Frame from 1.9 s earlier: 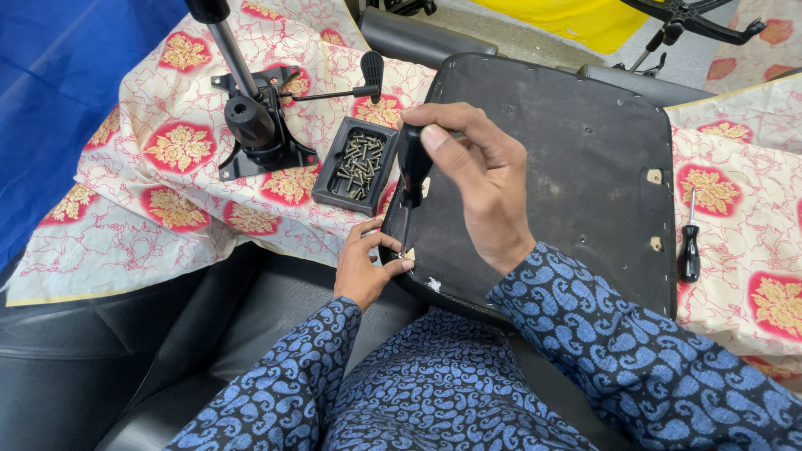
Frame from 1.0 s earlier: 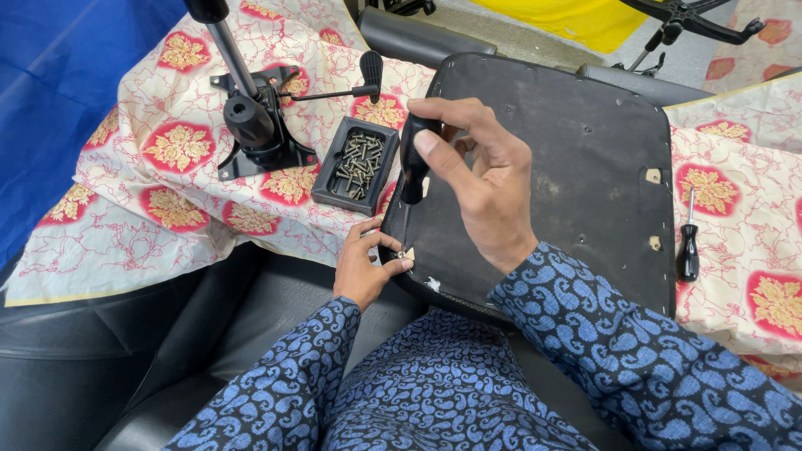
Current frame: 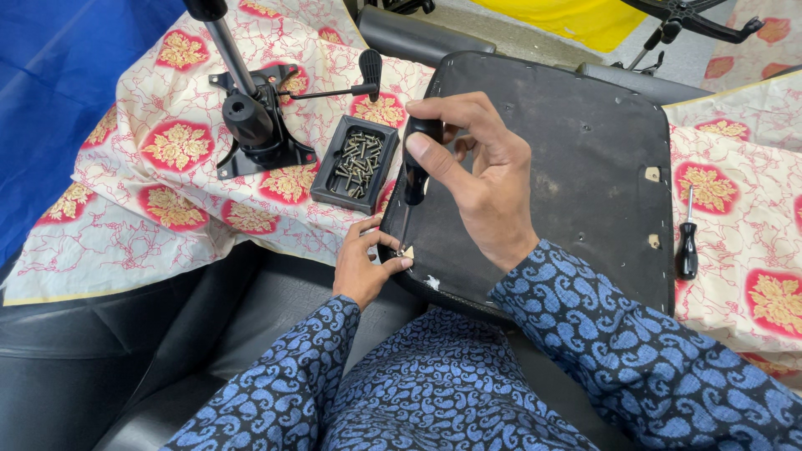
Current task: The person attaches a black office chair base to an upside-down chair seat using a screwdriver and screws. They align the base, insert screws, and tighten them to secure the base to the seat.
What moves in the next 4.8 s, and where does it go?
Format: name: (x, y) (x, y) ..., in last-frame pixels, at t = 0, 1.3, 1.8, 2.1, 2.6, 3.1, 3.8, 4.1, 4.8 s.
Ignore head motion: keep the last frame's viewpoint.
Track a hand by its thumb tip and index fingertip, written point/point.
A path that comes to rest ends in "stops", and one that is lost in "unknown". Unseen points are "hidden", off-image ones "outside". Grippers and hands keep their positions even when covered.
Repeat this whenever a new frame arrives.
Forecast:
right hand: (414, 147)/(414, 113) (433, 147)/(415, 123) (429, 146)/(419, 120) (407, 146)/(416, 114) (409, 146)/(416, 119) (406, 148)/(417, 118) (402, 144)/(407, 109) (413, 139)/(411, 108) (411, 147)/(411, 110)

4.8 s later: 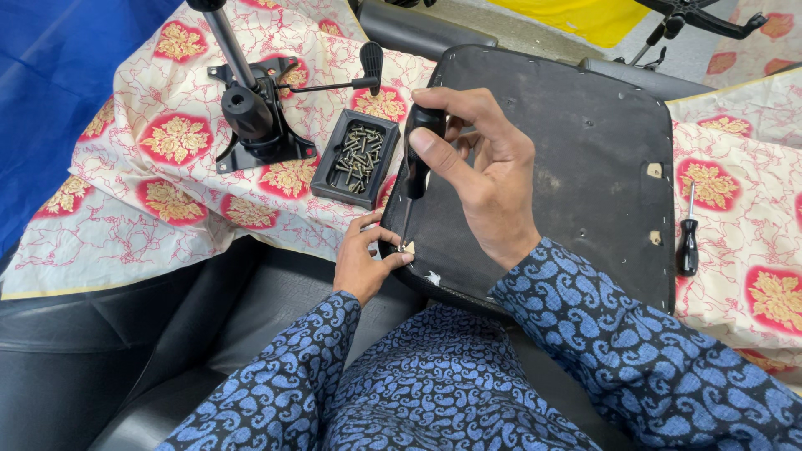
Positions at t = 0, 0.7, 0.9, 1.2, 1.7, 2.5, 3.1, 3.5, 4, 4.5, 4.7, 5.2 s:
right hand: (417, 142)/(418, 104) (424, 136)/(421, 101) (429, 133)/(421, 102) (433, 133)/(429, 100) (419, 136)/(421, 103) (424, 134)/(425, 106) (420, 137)/(430, 104) (442, 126)/(428, 101) (434, 134)/(429, 101) (430, 135)/(428, 104) (420, 134)/(421, 105) (430, 132)/(422, 105)

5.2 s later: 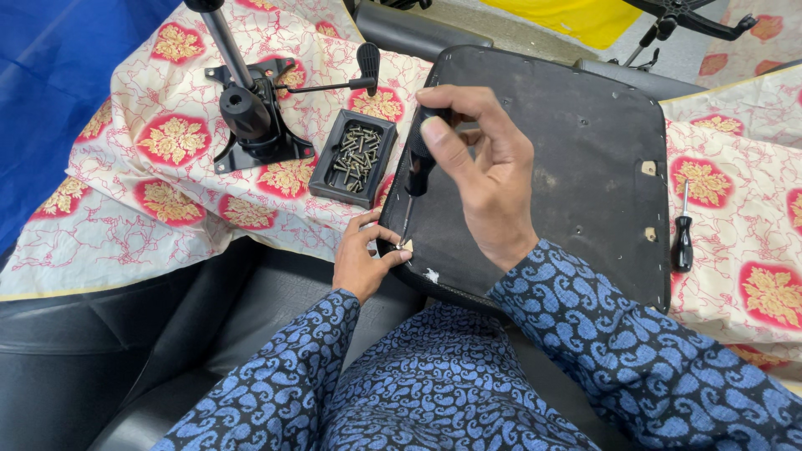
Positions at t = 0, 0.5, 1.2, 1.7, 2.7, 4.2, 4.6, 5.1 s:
right hand: (429, 129)/(421, 103) (443, 125)/(434, 104) (411, 140)/(430, 106) (421, 130)/(432, 105) (428, 132)/(438, 104) (425, 127)/(436, 100) (424, 129)/(431, 98) (431, 125)/(435, 95)

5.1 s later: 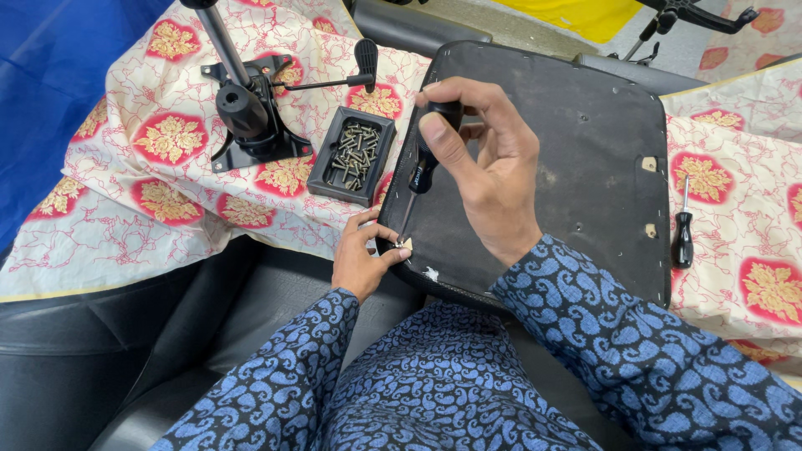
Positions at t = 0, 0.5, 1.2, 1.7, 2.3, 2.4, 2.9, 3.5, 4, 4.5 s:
right hand: (425, 123)/(429, 92) (437, 121)/(430, 88) (422, 123)/(429, 96) (426, 120)/(435, 92) (428, 121)/(434, 94) (440, 114)/(432, 83) (433, 121)/(430, 81) (444, 124)/(438, 86) (438, 112)/(439, 82) (437, 115)/(437, 86)

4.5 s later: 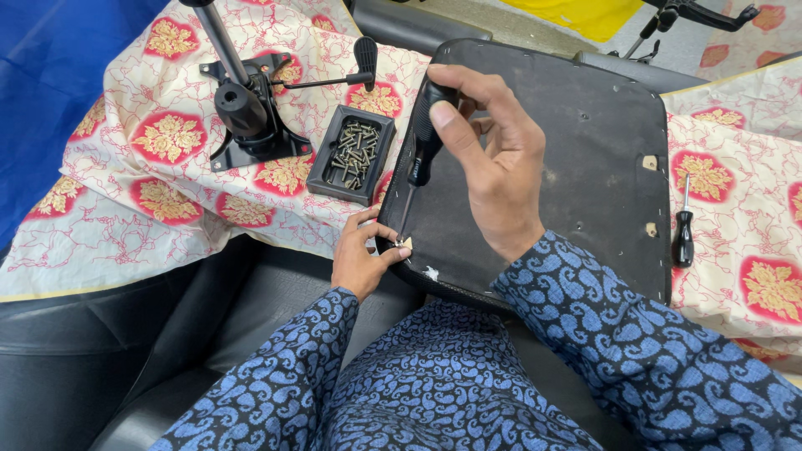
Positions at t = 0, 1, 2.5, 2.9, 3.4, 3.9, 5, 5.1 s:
large black-handled screwdriver: (421, 168) (428, 169) (491, 151) (530, 169) (524, 181) stops
right hand: (436, 113)/(437, 83) (431, 120)/(442, 83) (571, 103)/(576, 80) (602, 174)/(599, 177) (591, 181)/(603, 188) (411, 223)/(416, 214) (398, 251)/(390, 240) (397, 252)/(388, 240)

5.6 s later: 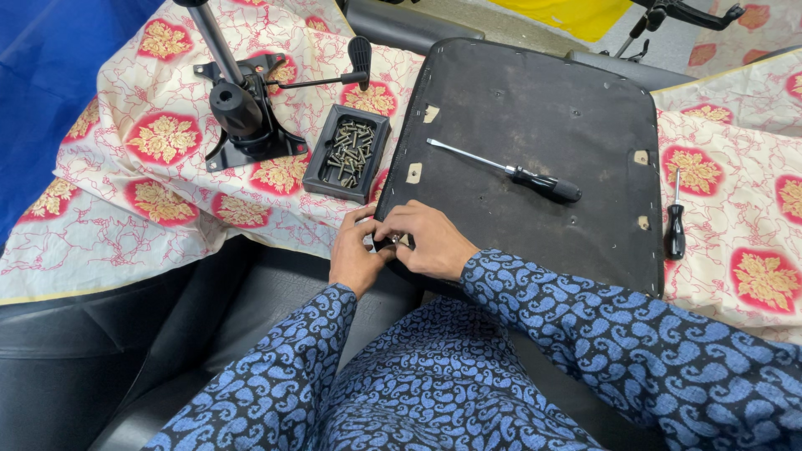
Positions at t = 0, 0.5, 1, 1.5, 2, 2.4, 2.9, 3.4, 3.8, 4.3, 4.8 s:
left hand: (393, 251)/(387, 232) (396, 249)/(386, 227) (392, 250)/(386, 228) (396, 249)/(387, 230) (406, 245)/(398, 229) (420, 247)/(385, 241) (407, 240)/(383, 248) (403, 241)/(386, 247) (402, 245)/(386, 250) (408, 235)/(382, 238) (402, 239)/(391, 237)
right hand: (397, 249)/(381, 237) (396, 247)/(380, 229) (395, 250)/(380, 235) (404, 246)/(382, 233) (424, 227)/(417, 219) stops

